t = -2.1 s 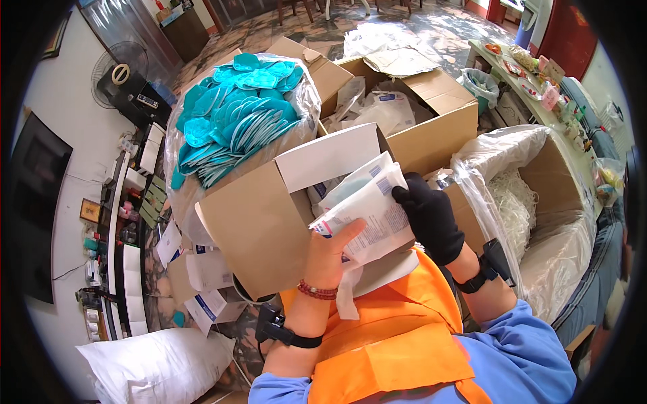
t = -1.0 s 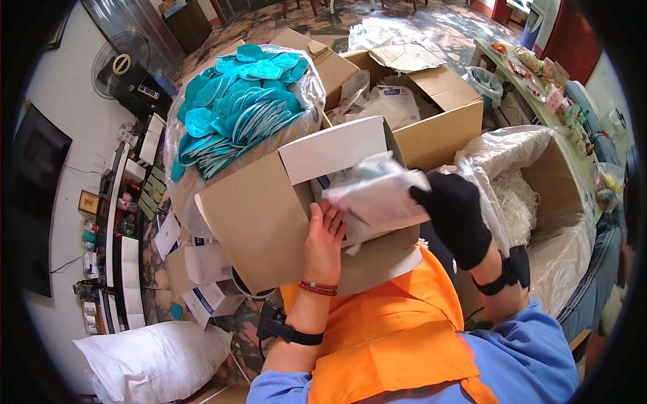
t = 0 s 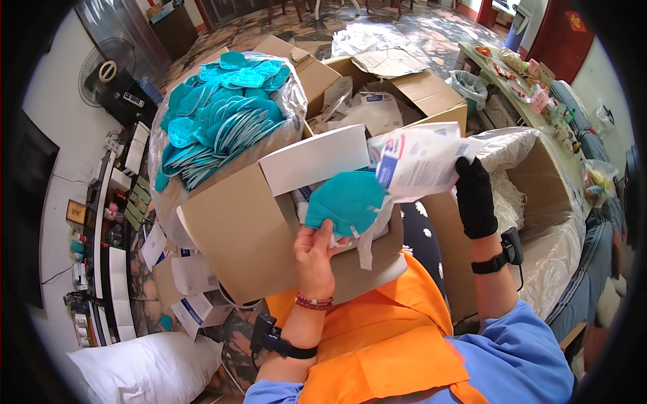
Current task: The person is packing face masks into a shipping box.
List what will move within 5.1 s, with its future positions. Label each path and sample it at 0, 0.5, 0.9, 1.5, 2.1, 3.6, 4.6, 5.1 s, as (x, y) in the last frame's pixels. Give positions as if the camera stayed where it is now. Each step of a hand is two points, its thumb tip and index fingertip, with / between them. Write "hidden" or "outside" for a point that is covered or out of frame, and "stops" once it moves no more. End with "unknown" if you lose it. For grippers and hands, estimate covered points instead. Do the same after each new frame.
bunch of white mask pouches: (420, 164) (423, 172) (421, 194) (363, 97) (361, 104) stops
bunch of white mask pouches: hidden hidden hidden (358, 209) (336, 221) (357, 254) (385, 245) (355, 210)
teal folded face mask: (346, 204) (344, 225) hidden hidden hidden hidden hidden hidden
teal folded face mask: hidden (378, 179) (371, 210) (352, 273) stops
left hand: (327, 221)/(327, 213) (349, 210)/(326, 188) (363, 207)/(360, 201) (318, 216)/(316, 204) (324, 235)/(321, 226) (345, 216)/(335, 230) (345, 226)/(342, 217) (339, 221)/(323, 205)
right hand: (460, 160)/(453, 152) (467, 166)/(460, 157) (474, 176)/(474, 163) (403, 91)/(402, 96) (347, 226)/(339, 207) (351, 240)/(351, 236) (368, 215)/(379, 210) (391, 193)/(401, 143)

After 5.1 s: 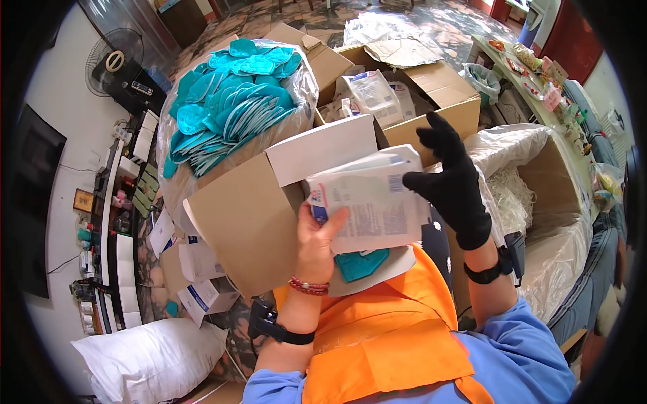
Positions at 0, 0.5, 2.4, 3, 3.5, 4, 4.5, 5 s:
bunch of white mask pouches: (366, 200) (377, 190) (399, 115) (389, 109) stops
bunch of white mask pouches: hidden hidden (365, 214) (365, 213) (334, 218) (362, 249) (354, 244) (369, 244)
left hand: (349, 211)/(333, 194) (334, 215)/(338, 193) (322, 232)/(322, 219) (318, 220)/(324, 211) (330, 211)/(312, 204) (339, 217)/(328, 224) (336, 201)/(328, 213) (332, 211)/(322, 202)
right hand: (403, 184)/(415, 133) (422, 174)/(420, 175) (416, 115)/(423, 115) (411, 113)/(416, 100) (349, 217)/(343, 201) (342, 233)/(346, 226) (360, 254)/(370, 252) (382, 230)/(390, 220)

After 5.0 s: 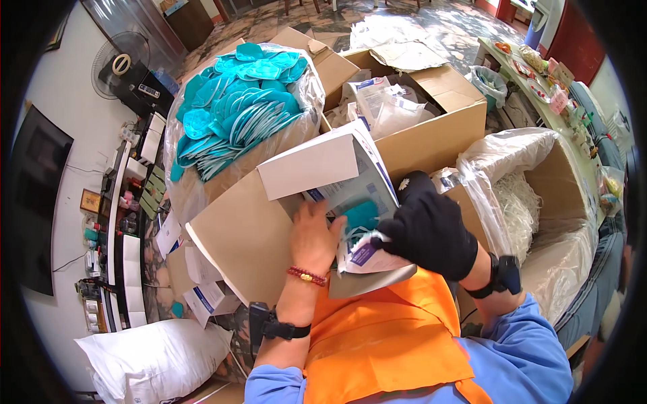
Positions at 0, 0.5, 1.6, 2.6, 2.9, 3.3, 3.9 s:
bunch of white mask pouches: (372, 252) (390, 242) (367, 217) (392, 191) (408, 187) (444, 122) (385, 93)
teal folded face mask: hidden hidden hidden (330, 219) (346, 219) (358, 221) (358, 221)
left hand: (337, 217)/(327, 209) (363, 239)/(362, 227) (330, 230)/(334, 210) (338, 231)/(322, 211) (346, 234)/(318, 204) (353, 227)/(353, 207) (340, 205)/(320, 179)
right hand: (385, 239)/(393, 229) (377, 218)/(398, 213) (408, 195)/(410, 190) (446, 176)/(447, 171) (449, 173)/(449, 169) (489, 119)/(482, 105) (401, 99)/(396, 100)

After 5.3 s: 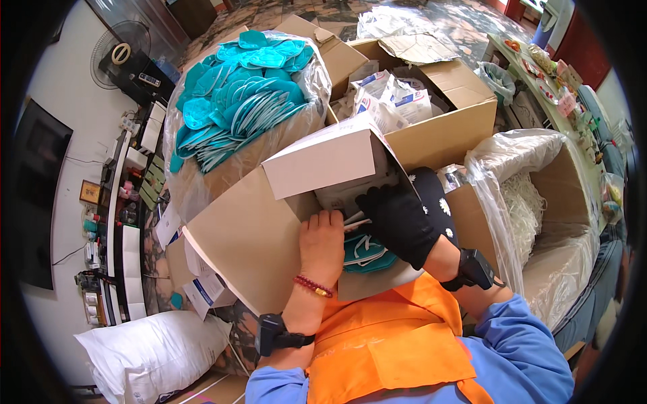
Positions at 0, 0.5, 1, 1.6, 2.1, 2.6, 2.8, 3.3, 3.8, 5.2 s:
bunch of white mask pouches: (354, 220) (357, 236) (363, 255) (374, 258) (371, 252) (383, 242) (370, 215) (378, 211) (364, 224) (425, 80)
left hand: (335, 229)/(333, 219) (350, 227)/(338, 219) (352, 228)/(336, 228) (349, 212)/(347, 230) (349, 217)/(338, 217) (379, 235)/(379, 220) (352, 219)/(349, 203) (344, 226)/(346, 202) (328, 219)/(351, 200) (318, 178)/(317, 163)
right hand: (370, 219)/(364, 203) (363, 235)/(365, 214) (351, 244)/(351, 230) (360, 237)/(365, 234) (369, 229)/(382, 225) (361, 213)/(366, 203) (397, 191)/(413, 133) (417, 184)/(418, 182) (403, 203)/(410, 194) (399, 134)/(402, 111)

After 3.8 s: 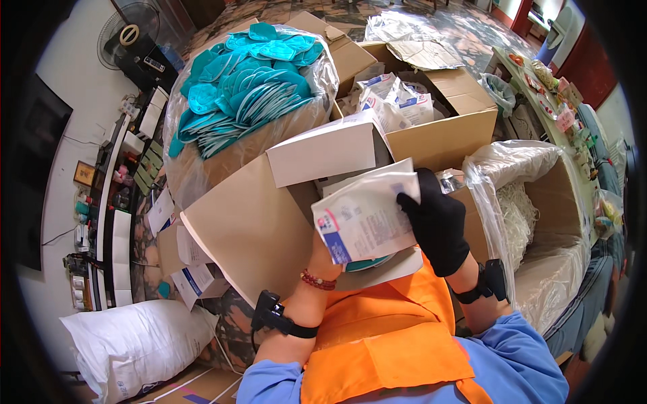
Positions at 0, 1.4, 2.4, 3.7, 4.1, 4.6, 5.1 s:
white cardboard mask box: (308, 204) (319, 200) (331, 201) (324, 201) (313, 198) (313, 199) (318, 211)
bunch of white mask pouches: (368, 214) (432, 84) (433, 79) (443, 80) stops
left hand: (331, 208)/(353, 193) (320, 171)/(321, 155) (323, 176)/(328, 166) (322, 190)/(319, 173) (318, 167)/(314, 153) (321, 155)/(320, 144) (334, 195)/(336, 170)
right hand: (405, 197)/(412, 189) (404, 133)/(408, 112) (431, 86)/(452, 78) (404, 134)/(411, 127) (351, 179)/(342, 160) (400, 179)/(388, 147) (410, 173)/(399, 146)

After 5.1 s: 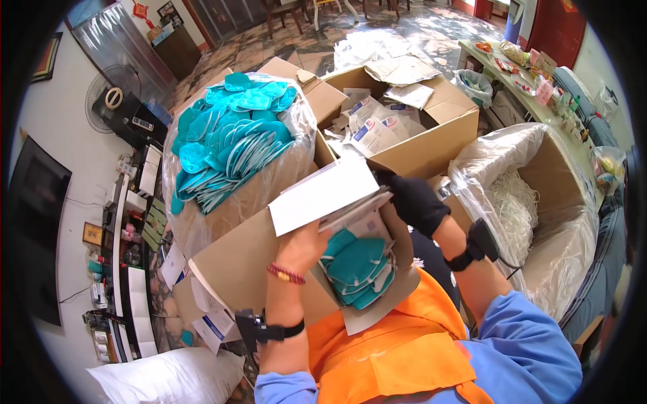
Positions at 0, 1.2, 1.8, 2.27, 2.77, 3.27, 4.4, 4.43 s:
bunch of white mask pouches: (356, 212) (346, 250) (343, 258) (348, 251) (362, 273) (363, 269) (355, 266) (355, 266)
left hand: (328, 230)/(325, 207) (339, 268)/(323, 258) (337, 268)/(327, 261) (334, 250)/(328, 259) (339, 237)/(331, 259) (346, 232)/(338, 259) (331, 239)/(331, 249) (333, 240)/(331, 249)
right hand: (396, 196)/(381, 172) (358, 258)/(354, 227) (350, 268)/(351, 252) (343, 263)/(345, 258) (351, 251)/(355, 248) (362, 257)/(361, 253) (353, 252)/(353, 238) (351, 249)/(352, 235)

